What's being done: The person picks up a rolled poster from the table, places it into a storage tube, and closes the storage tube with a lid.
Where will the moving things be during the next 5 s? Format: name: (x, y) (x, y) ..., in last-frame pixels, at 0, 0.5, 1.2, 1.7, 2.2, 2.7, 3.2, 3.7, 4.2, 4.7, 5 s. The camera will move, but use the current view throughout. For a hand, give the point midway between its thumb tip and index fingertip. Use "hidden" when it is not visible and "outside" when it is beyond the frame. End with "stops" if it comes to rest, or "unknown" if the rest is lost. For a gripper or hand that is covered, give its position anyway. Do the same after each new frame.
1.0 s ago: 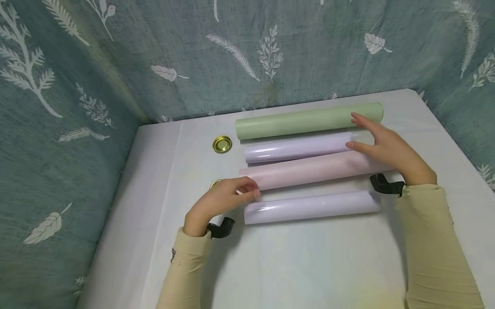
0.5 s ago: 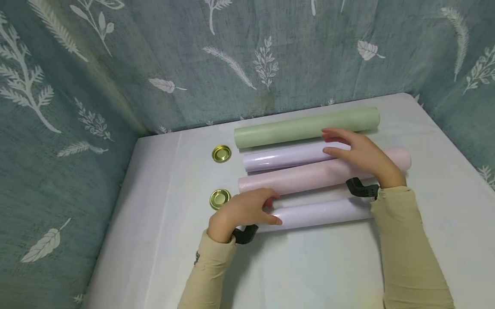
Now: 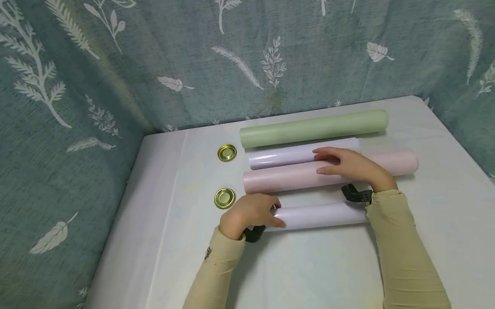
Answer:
rolled lavender poster: (313, 215) (307, 207) (298, 197) (279, 191) (268, 190) (245, 180) (239, 178) (229, 188) (233, 190) (226, 187) (223, 189)
pink storage tube: (331, 173) (331, 173) (335, 171) (335, 170) (336, 171) (338, 171) (337, 173) (342, 172) (343, 172) (343, 170) (346, 169)
left hand: (274, 217) (267, 210) (249, 199) (229, 179) (217, 168) (190, 159) (184, 159) (184, 160) (192, 164) (187, 165) (187, 165)
right hand: (308, 162) (306, 167) (309, 168) (310, 168) (309, 168) (309, 167) (294, 175) (299, 176) (299, 176) (300, 176) (302, 174)

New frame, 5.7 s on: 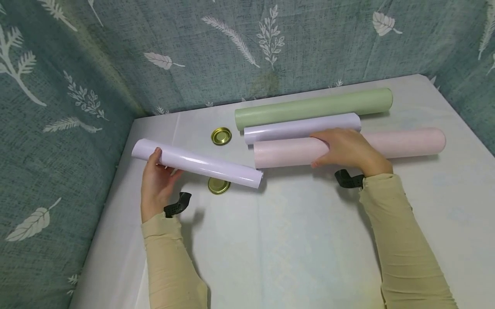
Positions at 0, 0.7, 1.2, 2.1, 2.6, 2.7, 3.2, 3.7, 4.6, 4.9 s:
rolled lavender poster: (197, 164) (187, 161) (191, 160) (196, 160) (198, 160) (197, 161) (201, 160) (206, 160) (209, 161) (211, 160)
pink storage tube: (350, 148) (347, 150) (344, 151) (343, 151) stops
left hand: (157, 149) (145, 153) (147, 152) (157, 153) (153, 154) (150, 153) (157, 153) (166, 154) (174, 155) (177, 155)
right hand: (303, 152) (302, 156) (299, 158) (297, 157) stops

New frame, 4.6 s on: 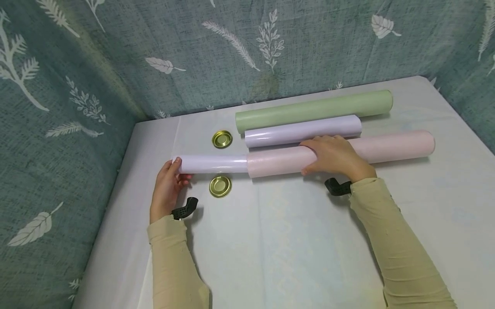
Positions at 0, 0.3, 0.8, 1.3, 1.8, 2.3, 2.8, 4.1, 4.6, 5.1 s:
rolled lavender poster: (210, 164) (212, 164) (214, 164) (217, 164) (218, 164) (219, 164) (221, 165) (225, 165) (227, 165) (230, 164)
left hand: (175, 159) (178, 159) (181, 158) (187, 159) (189, 160) (194, 160) (197, 160) (205, 161) (208, 160) (212, 161)

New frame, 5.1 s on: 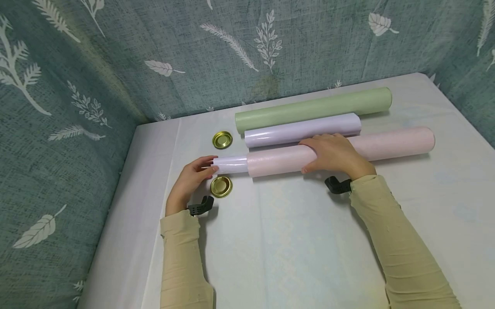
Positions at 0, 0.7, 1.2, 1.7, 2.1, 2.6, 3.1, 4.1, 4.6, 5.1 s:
rolled lavender poster: (230, 165) (234, 165) (235, 166) (237, 166) (238, 167) (238, 167) (243, 166) hidden hidden hidden
left hand: (212, 162) (216, 163) (219, 163) (222, 163) (224, 165) (227, 164) (236, 163) (243, 164) (243, 165) (234, 168)

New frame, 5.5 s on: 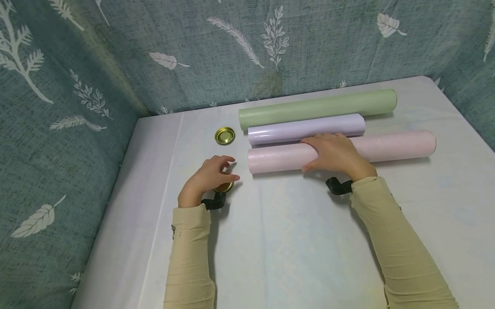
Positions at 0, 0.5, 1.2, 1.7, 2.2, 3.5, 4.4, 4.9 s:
round gold metal lid: (225, 185) (226, 181) (223, 176) (221, 169) (222, 166) (226, 162) (232, 158) (228, 157)
left hand: (231, 169) (225, 177) (222, 173) (221, 168) (220, 163) (222, 162) (223, 165) (226, 159)

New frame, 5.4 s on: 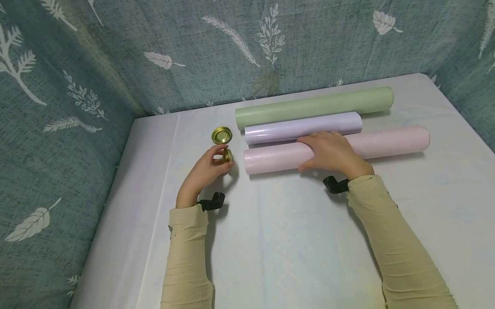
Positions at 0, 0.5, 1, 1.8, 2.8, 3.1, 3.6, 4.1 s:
round gold metal lid: (227, 158) (235, 161) (238, 163) stops
left hand: (225, 155) (229, 156) (234, 158) stops

